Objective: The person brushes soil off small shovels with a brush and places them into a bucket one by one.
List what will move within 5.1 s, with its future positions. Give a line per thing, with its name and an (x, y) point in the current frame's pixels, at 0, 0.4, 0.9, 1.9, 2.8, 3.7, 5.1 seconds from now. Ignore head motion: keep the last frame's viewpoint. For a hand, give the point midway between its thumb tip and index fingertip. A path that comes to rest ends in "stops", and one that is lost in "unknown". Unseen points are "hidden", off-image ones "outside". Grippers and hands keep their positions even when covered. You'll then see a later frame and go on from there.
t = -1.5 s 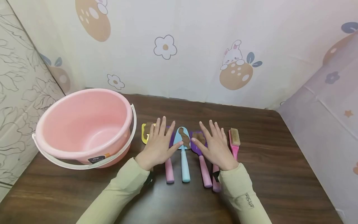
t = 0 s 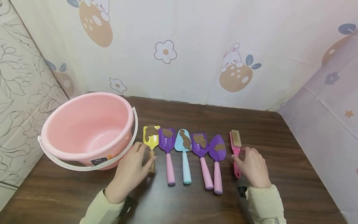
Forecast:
pink scrub brush: (236, 148) (236, 148) (236, 148) (238, 149) (251, 149) (251, 134) (243, 135)
right hand: (243, 155) (245, 166) (243, 168) (244, 166) (261, 156) (262, 144) (255, 146)

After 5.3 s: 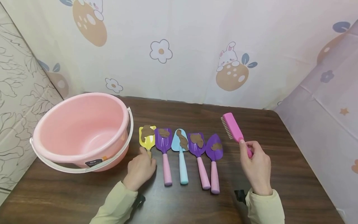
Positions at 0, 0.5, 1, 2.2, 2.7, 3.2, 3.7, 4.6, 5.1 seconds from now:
pink scrub brush: (238, 134) (236, 135) (233, 135) (226, 136) (217, 138) (208, 141) (200, 147) (187, 156) (187, 155)
yellow shovel with wooden handle: (148, 145) (146, 146) (144, 147) (146, 145) (156, 148) (164, 151) (170, 153) (172, 158) (172, 159)
flat brown clump of soil: (147, 131) (145, 134) (143, 134) (147, 131) (158, 132) (167, 136) (173, 138) (178, 138) (178, 139)
left hand: (154, 158) (151, 156) (153, 162) (153, 163) (160, 168) (168, 171) (173, 168) (175, 171) (176, 178)
right hand: (250, 145) (248, 146) (245, 146) (239, 147) (230, 150) (222, 154) (216, 160) (203, 167) (203, 167)

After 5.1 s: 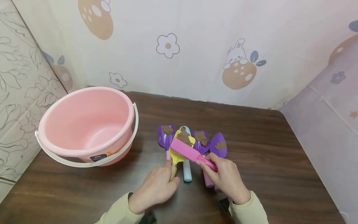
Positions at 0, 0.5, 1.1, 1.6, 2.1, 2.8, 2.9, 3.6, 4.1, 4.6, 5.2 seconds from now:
pink scrub brush: (192, 154) (194, 153) (197, 149) (201, 147) (219, 142) (204, 148) (199, 151) (188, 157) (190, 155) (212, 143) (204, 155)
yellow shovel with wooden handle: (177, 157) (179, 157) (179, 156) (179, 157) (174, 152) (178, 155) (178, 155) (178, 158) (178, 158) (172, 152) (175, 152)
flat brown clump of soil: (184, 137) (185, 137) (186, 139) (188, 144) (194, 147) stops
left hand: (181, 177) (181, 178) (181, 177) (181, 178) (177, 176) (179, 174) (180, 175) (180, 174) (180, 176) (173, 177) (176, 175)
right hand: (208, 166) (210, 165) (213, 162) (216, 159) (231, 153) (219, 161) (213, 164) (203, 169) (205, 167) (226, 156) (213, 165)

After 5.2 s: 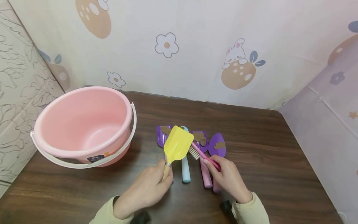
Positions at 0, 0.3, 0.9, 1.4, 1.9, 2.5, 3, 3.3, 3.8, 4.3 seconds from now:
pink scrub brush: (203, 156) (189, 165) (188, 166) (200, 148) (202, 147) (184, 168) (202, 159) (205, 148) (208, 149) (207, 151)
yellow shovel with wooden handle: (173, 152) (173, 151) (176, 155) (177, 160) (177, 158) (179, 156) (180, 161) (180, 163) (178, 161) (162, 155)
left hand: (175, 176) (177, 173) (179, 169) (180, 178) (180, 177) (181, 176) (182, 181) (182, 183) (177, 184) (163, 177)
right hand: (213, 166) (201, 176) (198, 175) (211, 162) (211, 161) (197, 180) (208, 169) (215, 164) (217, 163) (218, 165)

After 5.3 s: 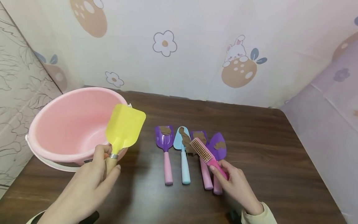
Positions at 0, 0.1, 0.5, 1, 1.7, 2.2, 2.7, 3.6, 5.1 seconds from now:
pink scrub brush: (208, 157) (209, 158) (209, 158) (211, 160) (212, 161) (213, 162) stops
yellow shovel with wooden handle: (120, 138) (116, 138) (93, 126) (85, 121) (89, 121) (92, 124) (94, 130) (99, 141) (91, 144)
left hand: (120, 161) (116, 160) (92, 147) (79, 139) (83, 131) (90, 136) unknown
right hand: (218, 171) (218, 171) (218, 171) (221, 173) (223, 174) (223, 175) stops

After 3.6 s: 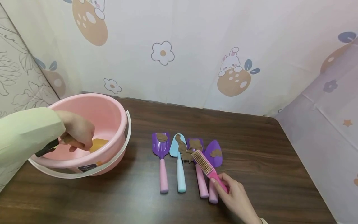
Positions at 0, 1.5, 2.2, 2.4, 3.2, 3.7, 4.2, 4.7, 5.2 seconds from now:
yellow shovel with wooden handle: (95, 146) (86, 150) (94, 147) stops
left hand: (85, 147) (81, 149) (92, 140) (97, 136) (108, 128) (114, 147) (133, 163) (158, 170) (161, 172)

